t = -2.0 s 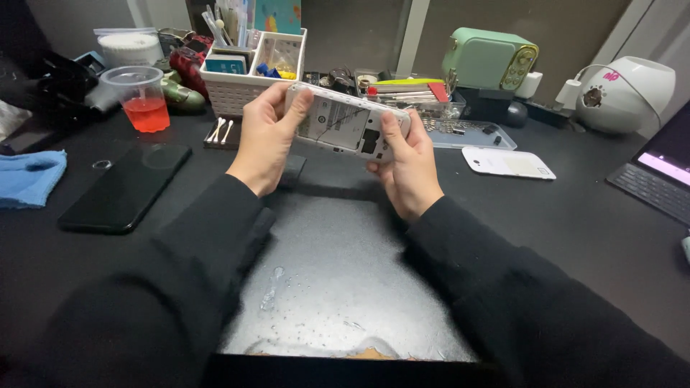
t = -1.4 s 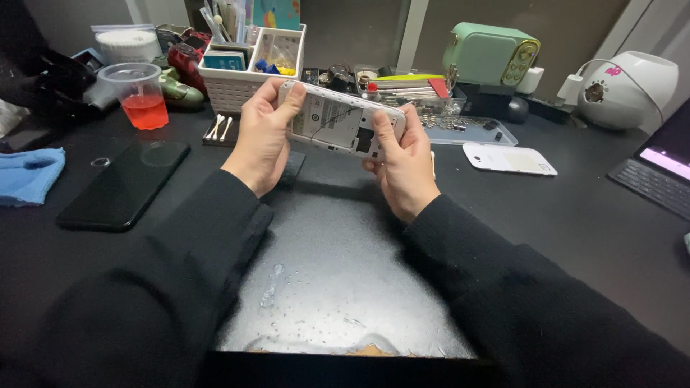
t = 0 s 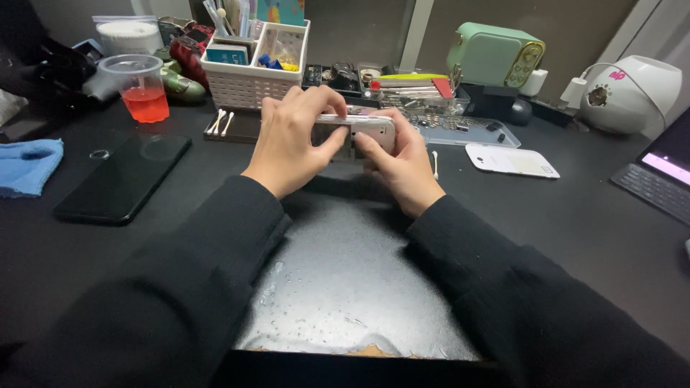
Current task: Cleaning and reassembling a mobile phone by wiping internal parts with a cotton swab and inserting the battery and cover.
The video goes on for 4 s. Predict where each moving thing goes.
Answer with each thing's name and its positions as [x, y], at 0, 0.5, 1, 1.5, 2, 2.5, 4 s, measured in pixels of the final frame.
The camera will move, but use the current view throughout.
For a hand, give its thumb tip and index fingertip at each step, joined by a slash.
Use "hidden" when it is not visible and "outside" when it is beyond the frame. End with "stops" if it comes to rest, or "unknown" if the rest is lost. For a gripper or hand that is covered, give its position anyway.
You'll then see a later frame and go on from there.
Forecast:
white smartphone body: [343, 134] [344, 121] [367, 135] [366, 145] [361, 143] [366, 139] [364, 131]
left hand: [343, 129]/[345, 117] [312, 118]/[347, 85] [292, 132]/[316, 69] [309, 146]/[336, 87] [340, 150]/[344, 140] [366, 144]/[360, 143] [320, 142]/[344, 85]
right hand: [357, 132]/[362, 120] [358, 152]/[353, 124] [378, 143]/[382, 123] [380, 134]/[391, 115] [396, 124]/[388, 138] [402, 97]/[390, 119] [390, 130]/[385, 112]

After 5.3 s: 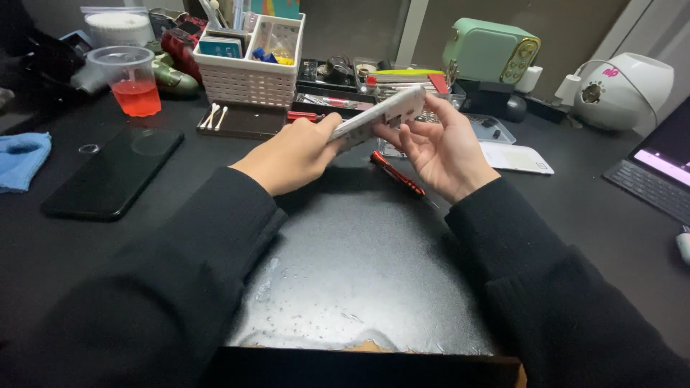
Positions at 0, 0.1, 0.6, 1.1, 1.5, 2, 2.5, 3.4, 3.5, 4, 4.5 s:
white smartphone body: [372, 119] [376, 123] [392, 137] [380, 139] [346, 124] [354, 120] [348, 110] [356, 70] [357, 67] [317, 134] [353, 176]
left hand: [336, 144]/[340, 137] [348, 145]/[350, 138] [388, 141]/[393, 153] [364, 123]/[367, 144] [325, 117]/[338, 145] [356, 121]/[353, 149] [368, 131]/[351, 157] [375, 124]/[354, 157] [371, 122]/[348, 157] [293, 86]/[312, 108] [355, 124]/[363, 144]
right hand: [422, 93]/[393, 118] [415, 100]/[398, 120] [406, 100]/[405, 116] [399, 108]/[383, 125] [358, 144]/[361, 166] [372, 129]/[371, 148] [363, 133]/[359, 150] [373, 130]/[369, 153] [370, 128]/[364, 148] [343, 136]/[334, 154] [369, 124]/[361, 148]

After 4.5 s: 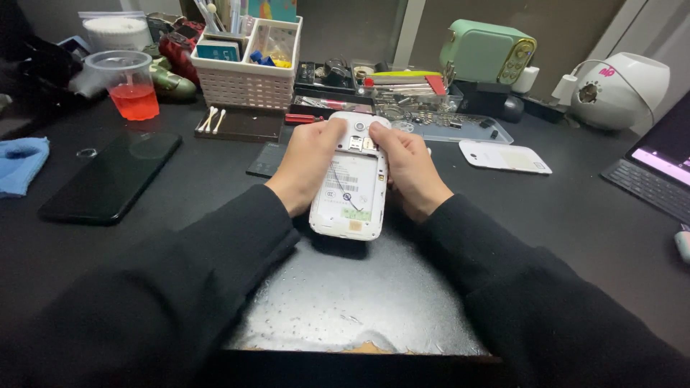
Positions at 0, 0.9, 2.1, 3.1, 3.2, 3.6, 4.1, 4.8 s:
white smartphone body: [350, 176] [302, 125] [284, 122] [289, 142] [289, 139] [283, 142] [299, 156] [307, 165]
left hand: [351, 123]/[359, 143] [259, 80]/[276, 99] [191, 63]/[219, 103] [231, 84]/[255, 116] [224, 80]/[249, 112] [239, 65]/[256, 119] [287, 84]/[280, 127] [285, 88]/[282, 132]
right hand: [366, 123]/[357, 147] [364, 119]/[331, 162] [328, 168]/[322, 163] [335, 145]/[330, 173] [340, 143]/[335, 168] [333, 148]/[329, 170] [343, 123]/[336, 149] [321, 131]/[322, 145]

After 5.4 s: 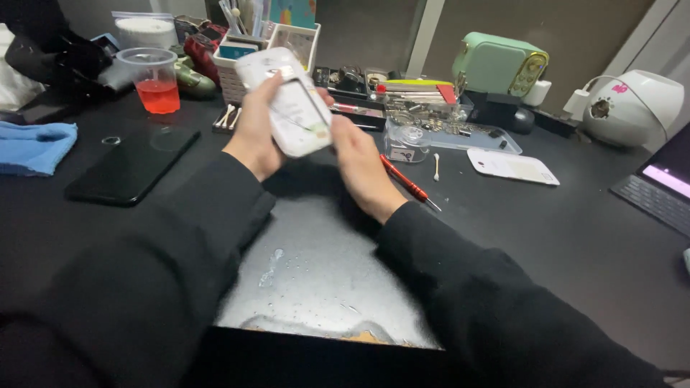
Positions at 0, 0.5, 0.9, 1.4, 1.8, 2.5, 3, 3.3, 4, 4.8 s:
white smartphone body: [287, 102] [269, 109] [271, 109] [265, 112] [298, 124] [305, 122] [316, 117] [318, 118] [317, 147] [320, 154]
flat black phone battery: hidden hidden hidden [355, 118] [377, 105] [375, 114] [375, 144] [371, 138] [340, 132] [322, 153]
left hand: [282, 75]/[312, 81] [239, 68]/[277, 79] [233, 66]/[277, 78] [228, 79]/[266, 82] [270, 83]/[307, 97] [284, 71]/[328, 95] [311, 76]/[343, 91] [316, 77]/[346, 96] [316, 70]/[349, 96] [317, 79]/[350, 102]
right hand: [333, 120]/[316, 130] [285, 187]/[305, 154] [285, 180]/[309, 164] [364, 123]/[356, 120] [379, 113]/[365, 113] [375, 114]/[359, 106] [362, 110]/[353, 113] [366, 112]/[355, 117] [355, 115]/[360, 96] [329, 133]/[329, 108]

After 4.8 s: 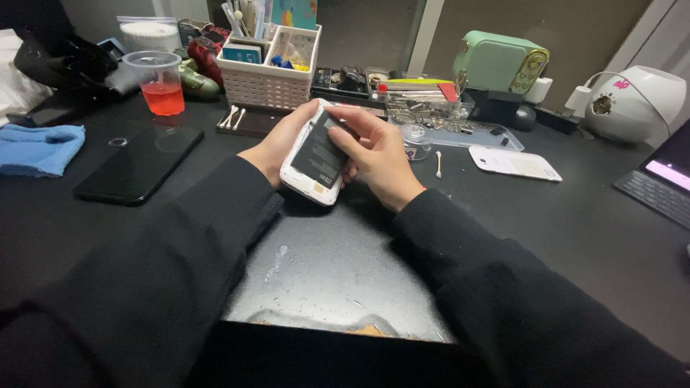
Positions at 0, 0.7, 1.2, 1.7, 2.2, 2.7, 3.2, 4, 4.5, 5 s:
white smartphone body: [320, 152] [321, 149] [316, 146] [319, 148] [321, 148] [324, 147] [321, 142] [320, 144] [301, 125] [297, 128]
flat black phone battery: [322, 151] [325, 149] [347, 136] [333, 142] [326, 137] [328, 144] [321, 146] [324, 150] [313, 129] [304, 132]
left hand: [316, 78]/[349, 100] [320, 87]/[350, 108] [317, 92]/[348, 112] [316, 100]/[347, 122] [315, 111]/[342, 126] [278, 163]/[302, 167] [319, 114]/[342, 121] [308, 88]/[339, 102] [268, 74]/[308, 89] [267, 82]/[309, 95]
right hand: [329, 131]/[328, 106] [329, 134]/[330, 109] [347, 123]/[348, 99] [338, 123]/[346, 106] [334, 119]/[343, 106] [327, 128]/[333, 112] [320, 141]/[323, 116] [320, 138]/[331, 116] [338, 133]/[326, 129] [326, 151]/[313, 127]

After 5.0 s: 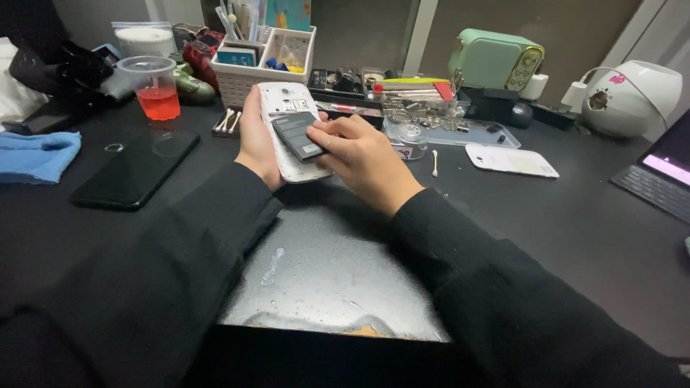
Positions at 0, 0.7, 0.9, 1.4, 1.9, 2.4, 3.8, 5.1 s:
white smartphone body: [293, 131] [296, 136] [299, 137] [303, 136] [301, 134] [306, 135] [293, 121] [303, 108]
flat black phone battery: [300, 136] [297, 138] [301, 142] [304, 142] [301, 141] [314, 120] hidden hidden
left hand: [262, 86]/[304, 98] [265, 92]/[304, 102] [267, 91]/[305, 103] [272, 84]/[307, 99] [271, 90]/[303, 105] [276, 88]/[308, 105] [254, 74]/[311, 88] [305, 82]/[303, 92]
right hand: [322, 155]/[308, 131] [306, 163]/[292, 127] [311, 161]/[297, 139] [312, 161]/[330, 115] [311, 163]/[329, 117] [334, 123]/[324, 113] [317, 168]/[312, 170] [337, 141]/[327, 117]

